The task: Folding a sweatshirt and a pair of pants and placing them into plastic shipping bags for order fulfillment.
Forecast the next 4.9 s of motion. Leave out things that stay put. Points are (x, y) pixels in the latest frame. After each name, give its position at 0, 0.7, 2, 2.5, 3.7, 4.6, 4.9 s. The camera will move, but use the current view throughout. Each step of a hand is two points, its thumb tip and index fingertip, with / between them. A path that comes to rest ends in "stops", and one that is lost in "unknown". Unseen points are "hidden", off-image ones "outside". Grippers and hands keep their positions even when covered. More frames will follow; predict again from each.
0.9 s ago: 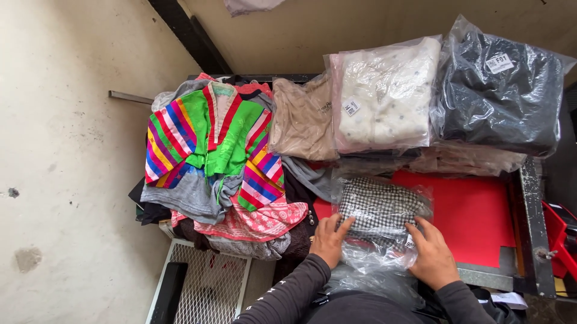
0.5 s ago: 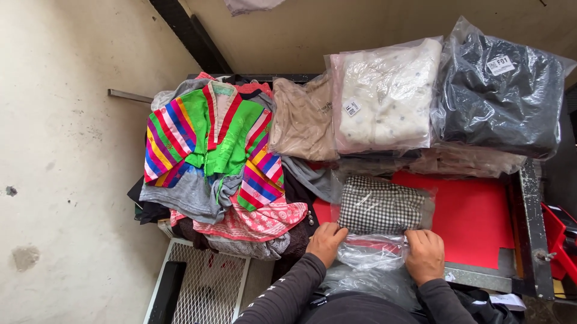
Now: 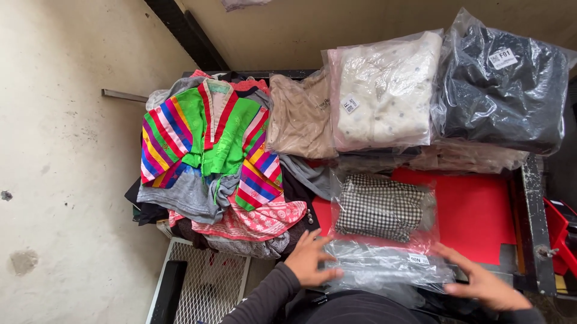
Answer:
checkered garment in clear plastic bag: (381, 215) (380, 205) (388, 214) (388, 216) (390, 212) (380, 219) (375, 225)
left hand: (341, 272)/(338, 257) (367, 227)/(367, 195) (362, 281)/(360, 253) (380, 263)/(377, 248) (341, 241)/(347, 236) (330, 227)/(333, 248) (329, 223)/(329, 218)
right hand: (445, 288)/(430, 249) (382, 233)/(385, 203) (407, 245)/(406, 254) (377, 246)/(373, 220) (380, 257)/(380, 230) (422, 265)/(411, 249) (428, 251)/(421, 237)

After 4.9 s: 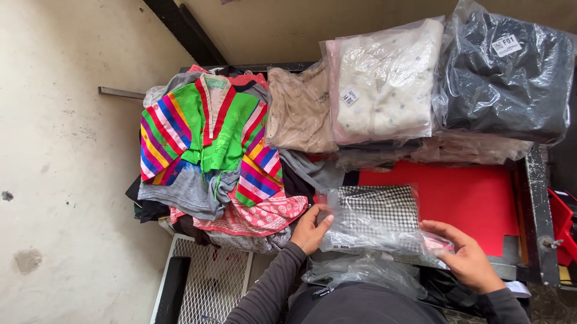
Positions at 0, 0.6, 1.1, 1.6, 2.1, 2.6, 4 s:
checkered garment in clear plastic bag: (376, 217) (373, 217) (376, 215) (370, 215) (372, 215) (384, 217) (294, 108)
left hand: (330, 216)/(329, 210) (325, 192)/(317, 188) (373, 226)/(358, 194) (370, 230)/(357, 193) (368, 229)/(357, 193) (354, 219)/(350, 195) (286, 128)/(271, 107)
right hand: (430, 242)/(423, 228) (423, 193)/(420, 196) (409, 188)/(428, 180) (382, 211)/(384, 190) (393, 204)/(398, 185) (395, 225)/(407, 213) (308, 164)/(322, 130)

